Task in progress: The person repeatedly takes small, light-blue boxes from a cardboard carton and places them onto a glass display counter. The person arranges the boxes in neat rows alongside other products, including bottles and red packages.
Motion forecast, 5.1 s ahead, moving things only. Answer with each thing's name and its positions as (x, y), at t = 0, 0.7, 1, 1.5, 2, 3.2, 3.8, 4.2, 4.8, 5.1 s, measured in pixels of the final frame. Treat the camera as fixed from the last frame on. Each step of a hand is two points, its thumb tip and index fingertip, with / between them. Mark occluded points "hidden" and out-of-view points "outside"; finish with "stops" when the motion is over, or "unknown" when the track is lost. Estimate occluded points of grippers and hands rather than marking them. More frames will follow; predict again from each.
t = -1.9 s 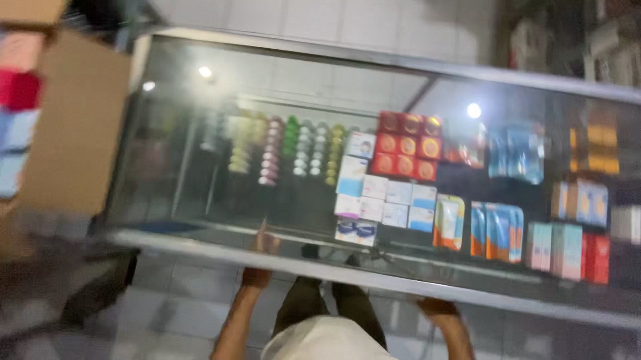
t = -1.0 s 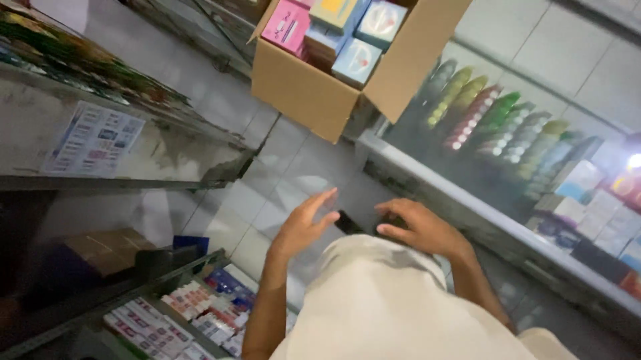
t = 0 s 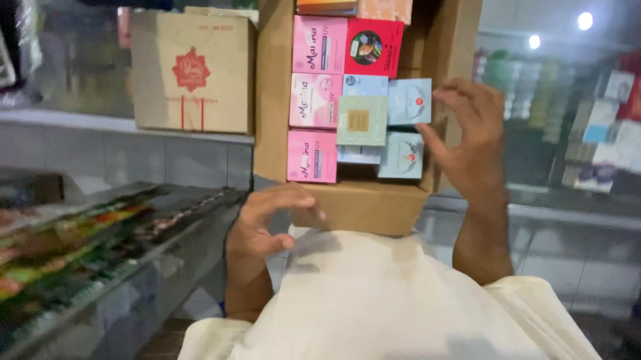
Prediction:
small light-blue box: (410, 101) (392, 106) (421, 139) (529, 302) (477, 258) (561, 78) (590, 84) (604, 87) stops
left hand: (298, 254)/(316, 203) (262, 189)/(297, 169) (296, 183)/(322, 151) (484, 320)/(497, 256) (477, 267)/(472, 246) (563, 81)/(558, 62) (572, 83)/(575, 72) (603, 85)/(591, 82) (596, 84)/(593, 74) (613, 92)/(616, 82)
right hand: (417, 123)/(433, 96) (402, 125)/(407, 81) (407, 165)/(451, 131) (510, 321)/(563, 304) (509, 303)/(529, 276) (637, 146)/outside (623, 130)/(633, 112) stops

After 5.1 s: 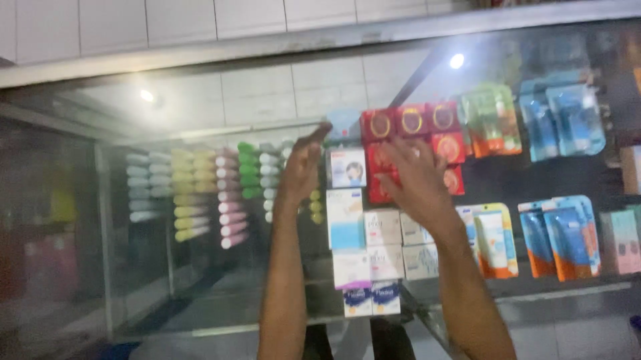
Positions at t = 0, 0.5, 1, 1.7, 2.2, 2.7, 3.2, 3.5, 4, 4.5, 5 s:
small light-blue box: outside outside outside outside outside outside outside outside outside outside (253, 279)
left hand: (315, 145)/(330, 125) (320, 143)/(331, 120) (252, 302)/(264, 251) outside outside outside outside outside outside outside (247, 300)/(240, 275)
right hand: (378, 177)/(382, 147) (377, 176)/(381, 145) (452, 234)/(457, 218) outside outside outside outside outside outside outside (526, 337)/(540, 321)

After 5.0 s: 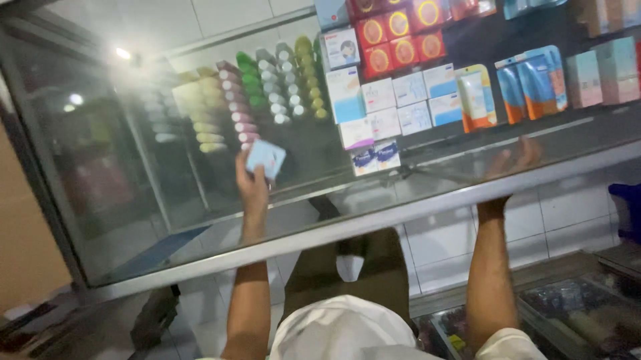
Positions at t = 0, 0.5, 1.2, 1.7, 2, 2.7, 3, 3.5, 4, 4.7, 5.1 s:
small light-blue box: (264, 160) (284, 36) (300, 6) (307, 11) (306, 11) (307, 10) (308, 15) stops
left hand: (260, 169)/(251, 149) (277, 39)/(271, 27) (302, 16)/(286, 1) (309, 19)/(293, 14) (308, 19)/(288, 12) (309, 16)/(290, 11) (308, 24)/(291, 14) (308, 24)/(290, 14) (305, 11)/(281, 6) unknown
right hand: (508, 152)/(522, 138) (409, 65)/(417, 37) (366, 48)/(368, 11) (355, 41)/(364, 3) (356, 40)/outside (357, 45)/outside (357, 46)/(369, 3) (353, 44)/outside (353, 37)/outside (461, 164)/(466, 150) (351, 254)/(351, 236)

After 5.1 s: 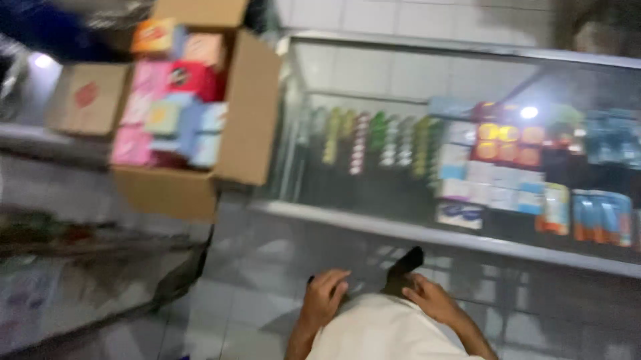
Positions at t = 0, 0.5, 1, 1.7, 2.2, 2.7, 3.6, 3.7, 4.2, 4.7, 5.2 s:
small light-blue box: (206, 150) (206, 150) (205, 147) (199, 218) (341, 287) (407, 215) (480, 120) (481, 118) (486, 117) stops
left hand: (345, 283)/(350, 273) (179, 269)/(203, 247) (123, 193)/(151, 185) (187, 233)/(216, 209) (330, 291)/(338, 279) (399, 218)/(398, 206) (408, 179)/(403, 158) (409, 180)/(403, 159) (408, 186)/(405, 163) (408, 184)/(406, 163) (423, 179)/(421, 160)
right hand: (405, 290)/(406, 278) (245, 204)/(233, 181) (217, 166)/(211, 135) (174, 223)/(211, 203) (330, 305)/(358, 288) (399, 227)/(416, 214) (465, 122)/(482, 119) (465, 122)/(484, 118) (461, 121)/(472, 124) stops

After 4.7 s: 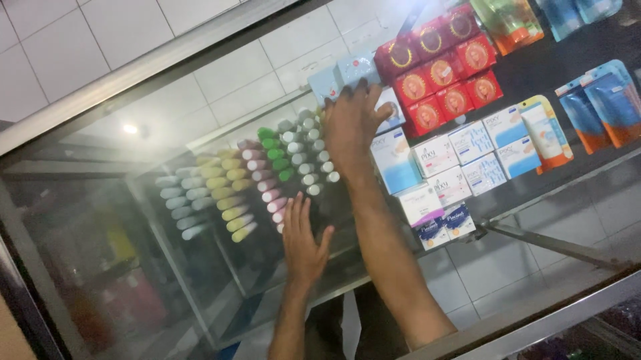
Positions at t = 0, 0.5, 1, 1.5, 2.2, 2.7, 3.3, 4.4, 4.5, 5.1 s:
small light-blue box: (359, 71) (357, 71) (359, 68) (357, 66) (355, 66) (351, 74) (344, 87) stops
left hand: (330, 225)/(309, 198) (343, 209)/(323, 185) (349, 205)/(325, 180) (351, 204)/(330, 177) (348, 190)/(331, 166) (352, 189)/(335, 163) (325, 263)/(337, 250) outside outside outside
right hand: (328, 99)/(346, 94) (324, 107)/(341, 98) (324, 106)/(342, 87) (323, 108)/(339, 86) (323, 108)/(341, 85) (323, 114)/(338, 88) (342, 242)/(343, 227) outside outside outside

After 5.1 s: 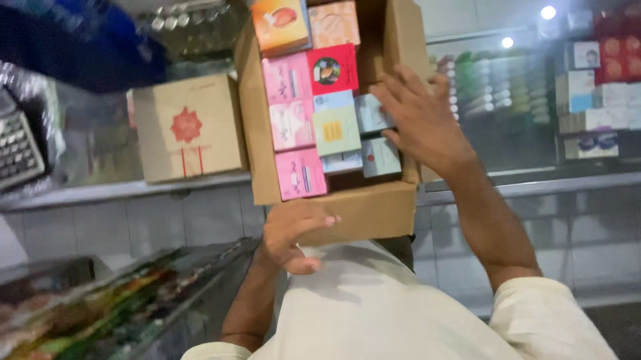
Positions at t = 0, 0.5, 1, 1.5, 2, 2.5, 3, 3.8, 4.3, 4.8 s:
small light-blue box: (373, 113) (397, 124) (481, 267) (517, 255) (486, 133) (530, 59) (531, 45) (538, 34) (540, 34) (538, 41)
left hand: (324, 268)/(336, 223) (335, 212)/(343, 169) (464, 253)/(471, 224) (512, 256)/(509, 249) (489, 143)/(474, 139) (525, 71)/(509, 67) (532, 51)/(519, 52) (540, 43)/(523, 41) (536, 50)/(525, 34) (530, 69)/(543, 47)
right hand: (389, 135)/(372, 91) (400, 152)/(395, 101) (494, 271)/(482, 246) (559, 277)/(562, 245) (535, 175)/(545, 160) (533, 85)/(548, 60) (537, 72)/(549, 56) (568, 69)/(580, 57) (574, 64)/(587, 53) (573, 65)/(585, 48)

